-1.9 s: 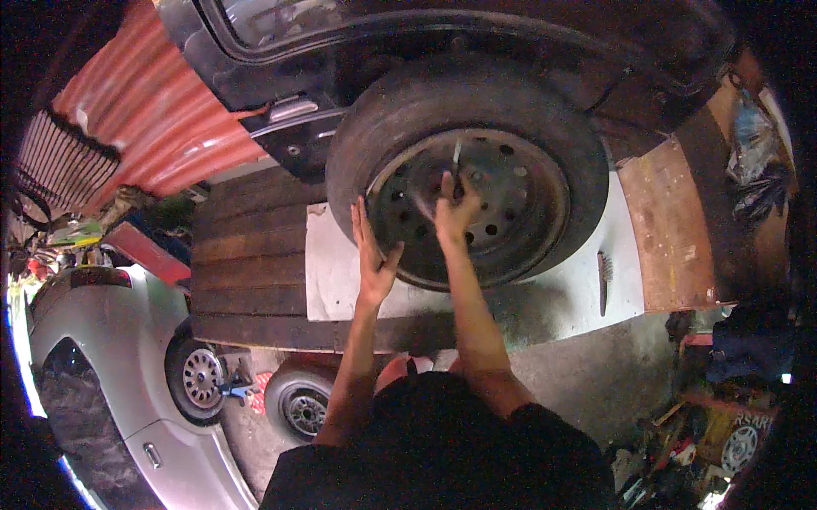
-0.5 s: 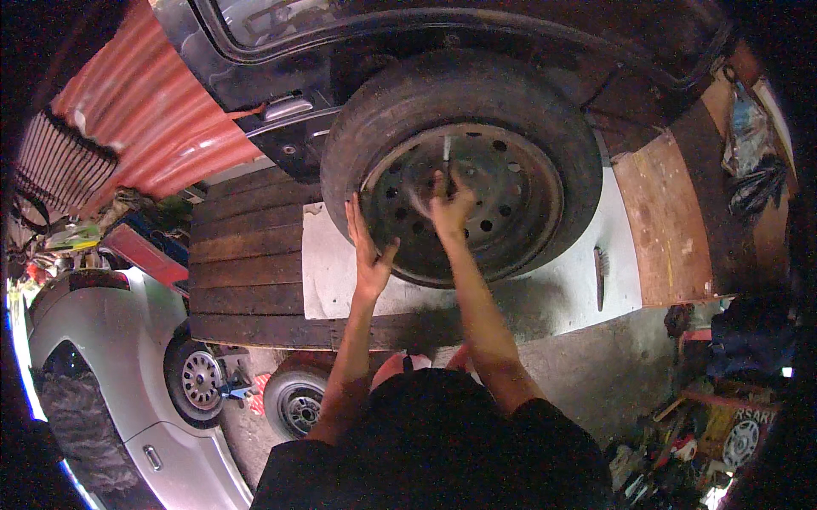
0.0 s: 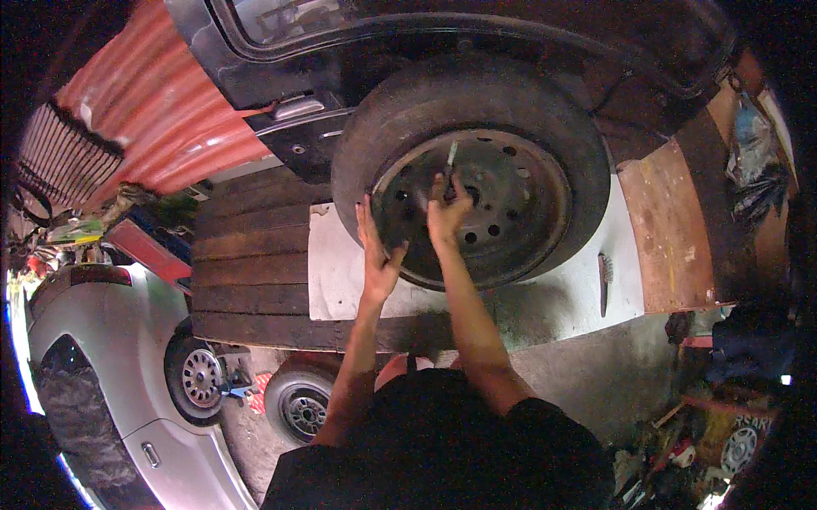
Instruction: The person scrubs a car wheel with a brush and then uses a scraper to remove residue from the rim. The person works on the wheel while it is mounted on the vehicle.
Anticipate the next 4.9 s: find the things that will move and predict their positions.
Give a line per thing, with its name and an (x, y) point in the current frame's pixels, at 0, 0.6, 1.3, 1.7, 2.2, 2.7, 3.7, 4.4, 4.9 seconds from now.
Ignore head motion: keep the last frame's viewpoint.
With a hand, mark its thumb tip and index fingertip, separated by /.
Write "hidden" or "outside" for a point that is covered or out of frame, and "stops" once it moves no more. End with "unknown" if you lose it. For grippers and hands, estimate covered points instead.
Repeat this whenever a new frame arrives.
small wire brush with dark handle: (449, 171) (476, 174) (506, 172) (514, 176) (511, 176) (517, 180) (512, 180) (490, 169) (511, 184)
left hand: (406, 245)/(368, 200) (402, 244)/(364, 202) (416, 248)/(410, 201) (415, 252)/(411, 213) (403, 246)/(401, 206) (392, 230)/(362, 185) (396, 222)/(363, 181) (389, 227)/(363, 185) (387, 230)/(362, 186)
right hand: (438, 177)/(446, 171) (468, 181)/(466, 181) (502, 188)/(509, 170) (512, 195)/(519, 179) (507, 188)/(516, 174) (512, 195)/(521, 182) (502, 188)/(514, 174) (482, 175)/(491, 164) (506, 196)/(521, 182)

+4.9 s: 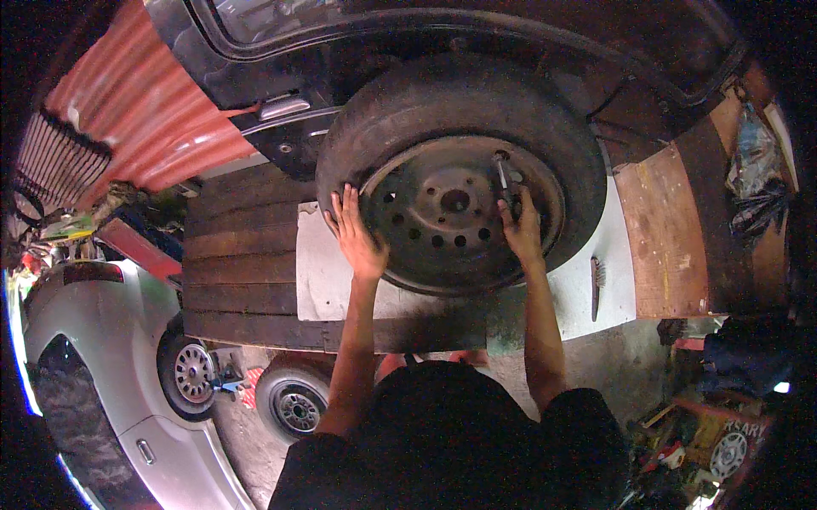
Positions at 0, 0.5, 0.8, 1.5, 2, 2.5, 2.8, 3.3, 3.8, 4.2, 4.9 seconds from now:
small wire brush with dark handle: (507, 187) (508, 179) (510, 179) (503, 174) (508, 177) (502, 173) (498, 172) (496, 172) (488, 177) (504, 173) (494, 181)
right hand: (501, 200)/(518, 185) (504, 190)/(509, 181) (507, 189)/(512, 178) (502, 185)/(509, 174) (507, 191)/(515, 175) (500, 185)/(506, 173) (494, 185)/(497, 179) (494, 185)/(502, 176) (483, 183)/(494, 170) (502, 183)/(512, 172) (491, 186)/(499, 173)

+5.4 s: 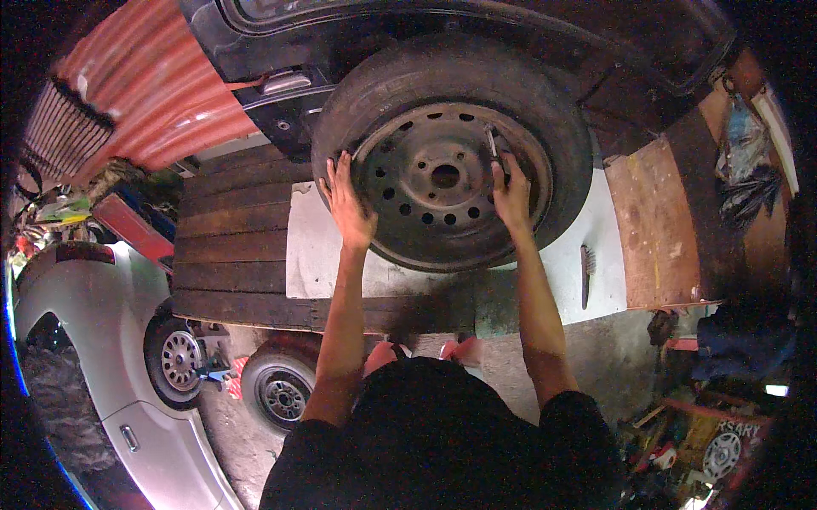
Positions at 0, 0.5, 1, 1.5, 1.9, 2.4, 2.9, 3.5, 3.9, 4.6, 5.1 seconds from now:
small wire brush with dark handle: (495, 156) (488, 161) (488, 160) (489, 157) (456, 149) (472, 155) (495, 165) (483, 159) (504, 202) (510, 177) (499, 168)
right hand: (494, 162)/(501, 151) (484, 166)/(493, 154) (487, 167)/(496, 157) (488, 167)/(494, 153) (452, 154)/(460, 147) (473, 160)/(478, 153) (492, 173)/(499, 162) (477, 163)/(486, 153) (501, 208)/(512, 202) (504, 184)/(520, 175) (496, 180)/(511, 176)

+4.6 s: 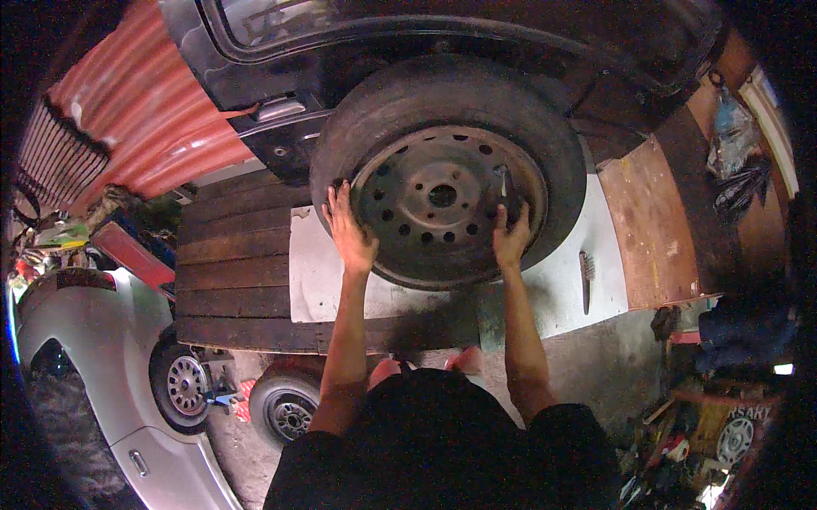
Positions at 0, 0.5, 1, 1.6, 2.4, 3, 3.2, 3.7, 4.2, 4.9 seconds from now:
right hand: (499, 200)/(513, 189) (491, 197)/(504, 191) (491, 196)/(503, 193) (494, 199)/(502, 194) (486, 193)/(494, 190) (498, 202)/(508, 199) (500, 205)/(509, 202) (500, 196)/(511, 188) (492, 193)/(503, 183) (502, 198)/(510, 194)

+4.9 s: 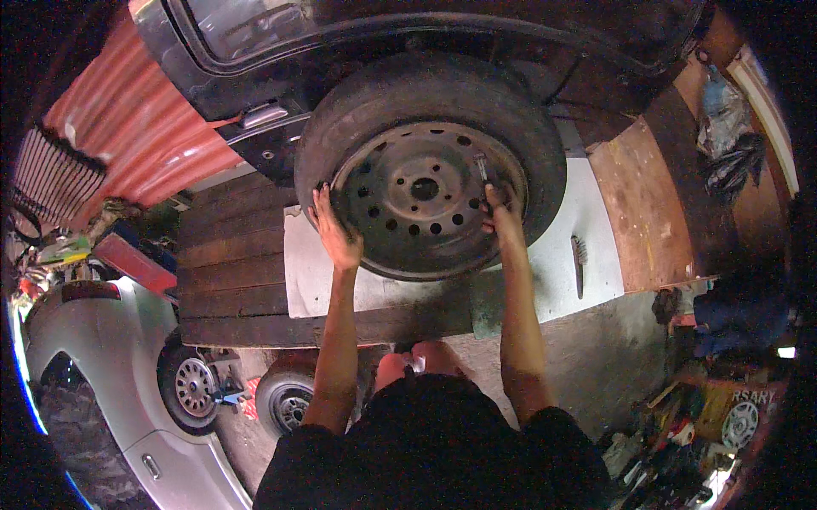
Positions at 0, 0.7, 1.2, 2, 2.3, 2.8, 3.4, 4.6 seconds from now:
small wire brush with dark handle: (485, 180) (468, 174) (463, 173) (470, 179) (467, 179) (470, 191) (477, 189) (478, 176)
right hand: (484, 188)/(494, 183) (465, 187)/(471, 175) (463, 185)/(466, 177) (470, 189)/(472, 178) (470, 188)/(471, 179) (471, 198)/(478, 188) (476, 193)/(485, 187) (473, 190)/(484, 179)

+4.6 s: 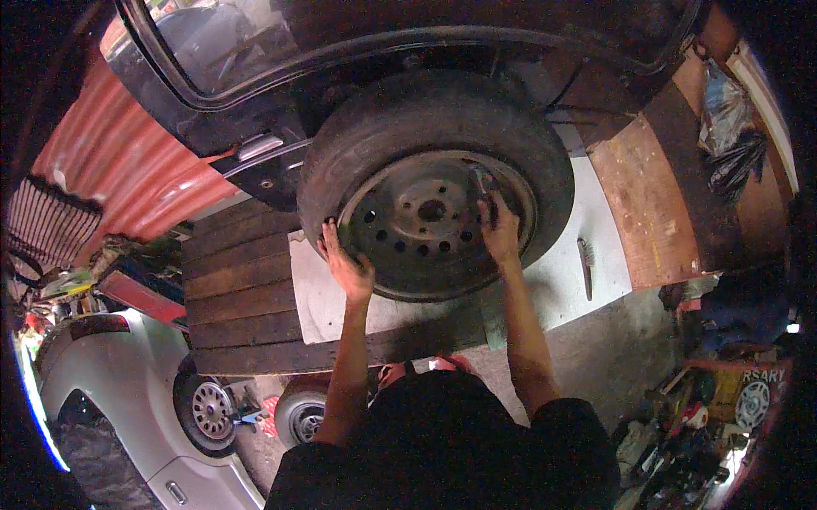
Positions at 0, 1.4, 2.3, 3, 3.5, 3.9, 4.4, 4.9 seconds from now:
small wire brush with dark handle: (485, 190) (490, 199) (479, 202) (483, 234) (502, 215) (491, 203) stops
left hand: (360, 250)/(332, 224) (359, 254)/(331, 224) (360, 248)/(331, 222) (374, 267)/(360, 237) (437, 237)/(446, 193) (433, 234)/(447, 195) stops
right hand: (481, 205)/(491, 193) (482, 207)/(495, 198) (478, 205)/(485, 194) (476, 246)/(490, 226) (494, 244)/(502, 221) (483, 227)/(495, 209) (479, 234)/(491, 210) (489, 231)/(493, 205)

